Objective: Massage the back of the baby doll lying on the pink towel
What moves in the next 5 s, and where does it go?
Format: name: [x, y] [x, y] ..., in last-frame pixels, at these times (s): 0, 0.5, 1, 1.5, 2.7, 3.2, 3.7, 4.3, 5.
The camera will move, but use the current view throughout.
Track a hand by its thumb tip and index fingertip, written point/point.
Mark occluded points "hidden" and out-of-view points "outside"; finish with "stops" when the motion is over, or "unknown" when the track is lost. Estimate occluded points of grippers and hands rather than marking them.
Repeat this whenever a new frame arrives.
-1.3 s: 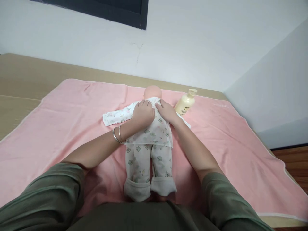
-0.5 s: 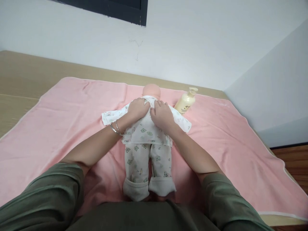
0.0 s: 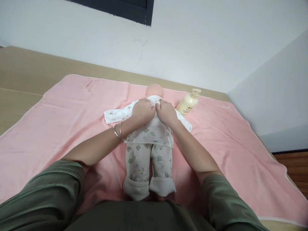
left hand: [151, 106]/[149, 107] [149, 102]/[148, 105] [149, 102]/[148, 105] [150, 104]/[150, 103] [155, 110]/[156, 105] [150, 105]/[151, 101] [148, 104]/[151, 106] [149, 104]/[152, 105] [151, 105]/[152, 101]
right hand: [157, 103]/[158, 105] [155, 103]/[159, 101] [155, 104]/[159, 100] [154, 106]/[157, 105] [158, 104]/[159, 98] [156, 109]/[154, 100] [154, 111]/[155, 102] [155, 109]/[157, 102] [157, 105]/[156, 101]

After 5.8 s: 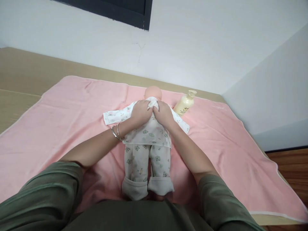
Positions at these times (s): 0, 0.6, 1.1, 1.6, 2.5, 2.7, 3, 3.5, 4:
left hand: [149, 107]/[151, 106] [151, 111]/[152, 112] [149, 107]/[149, 106] [147, 105]/[147, 105] [151, 110]/[153, 104] [151, 109]/[153, 103] [145, 103]/[149, 100] stops
right hand: [154, 106]/[154, 104] [155, 106]/[156, 103] [154, 107]/[154, 103] [150, 111]/[150, 103] [156, 104]/[155, 101] [154, 107]/[156, 102] [146, 117]/[145, 106] [163, 99]/[162, 91] [157, 104]/[160, 90]

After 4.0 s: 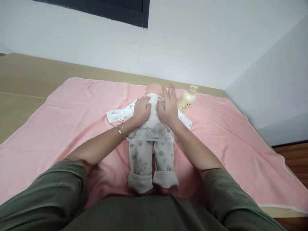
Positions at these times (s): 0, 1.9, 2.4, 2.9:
left hand: [149, 103]/[151, 99] [175, 76]/[177, 75] unknown
right hand: [159, 100]/[161, 87] [191, 77]/[199, 64] [187, 82]/[187, 77] [186, 80]/[184, 86]

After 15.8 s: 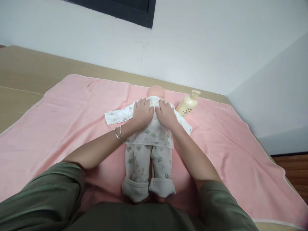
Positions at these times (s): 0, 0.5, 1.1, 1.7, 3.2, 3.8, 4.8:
right hand: [156, 106]/[158, 101] [150, 109]/[153, 102] [151, 113]/[152, 102] [157, 104]/[159, 100] [154, 110]/[157, 104] [153, 110]/[158, 103] [157, 105]/[159, 101]

